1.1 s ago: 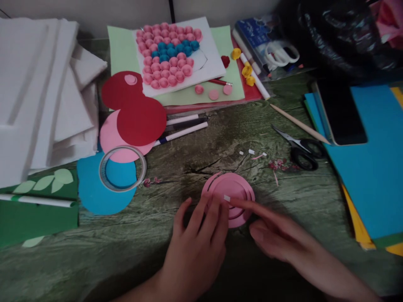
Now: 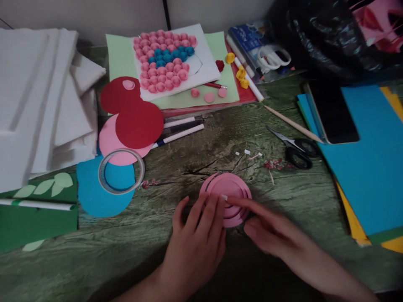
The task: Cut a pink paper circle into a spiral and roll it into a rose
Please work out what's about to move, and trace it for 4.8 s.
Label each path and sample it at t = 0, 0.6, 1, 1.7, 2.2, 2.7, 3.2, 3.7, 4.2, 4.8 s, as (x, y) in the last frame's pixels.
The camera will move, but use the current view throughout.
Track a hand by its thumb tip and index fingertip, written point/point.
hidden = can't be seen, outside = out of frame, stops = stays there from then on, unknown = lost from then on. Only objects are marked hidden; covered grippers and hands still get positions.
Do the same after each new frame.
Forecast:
left hand: (224, 230)/(226, 203) (224, 231)/(227, 205) (224, 230)/(227, 205) (227, 226)/(226, 201) (230, 229)/(229, 204) (238, 238)/(232, 208) (236, 244)/(230, 211) (227, 239)/(224, 210) (212, 223)/(210, 198) (209, 211)/(207, 192)
right hand: (246, 226)/(232, 200) (245, 227)/(231, 199) (244, 226)/(231, 199) (247, 227)/(231, 202) (258, 232)/(234, 205) (346, 258)/(304, 221) outside outside outside/(243, 296) (267, 281)/(252, 266)

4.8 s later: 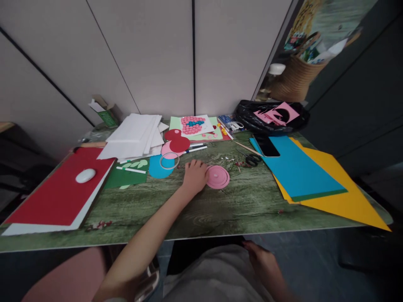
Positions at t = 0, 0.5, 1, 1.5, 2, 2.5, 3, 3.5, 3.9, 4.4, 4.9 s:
left hand: (208, 171)/(208, 167) (219, 186)/(222, 180) (214, 181)/(217, 175) (205, 168)/(205, 164) (201, 159)/(204, 154) (214, 164)/(215, 163) (216, 168)/(217, 166) (217, 164)/(219, 166) (217, 164)/(219, 166) (219, 165)/(219, 167) (219, 167)/(220, 166)
right hand: (250, 248)/(241, 244) (238, 258)/(238, 270) (219, 180)/(219, 187) (207, 165)/(206, 161) (210, 166)/(208, 167) (219, 160)/(218, 161) (219, 167)/(216, 167) (223, 165)/(221, 163) (224, 161)/(222, 159) (219, 169)/(218, 164) (219, 166)/(219, 165)

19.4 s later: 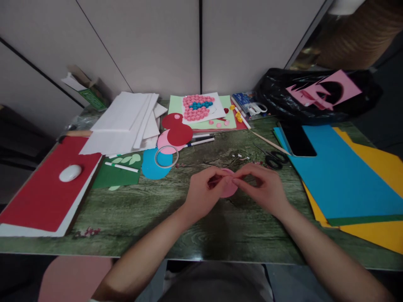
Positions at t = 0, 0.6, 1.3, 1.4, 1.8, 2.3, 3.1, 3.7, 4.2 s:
left hand: (229, 179)/(233, 177) (230, 181)/(234, 179) (231, 182)/(235, 181) (231, 183)/(235, 182) (234, 186)/(236, 184) (230, 181)/(234, 177) (231, 183)/(236, 181) (231, 186)/(238, 185) (233, 188)/(241, 190)
right hand: (234, 180)/(233, 180) (234, 181)/(234, 182) (233, 182)/(235, 183) (233, 183)/(236, 184) (234, 184)/(236, 183) (234, 179)/(233, 178) (233, 181)/(238, 183) (231, 185)/(238, 186) (231, 188)/(239, 187)

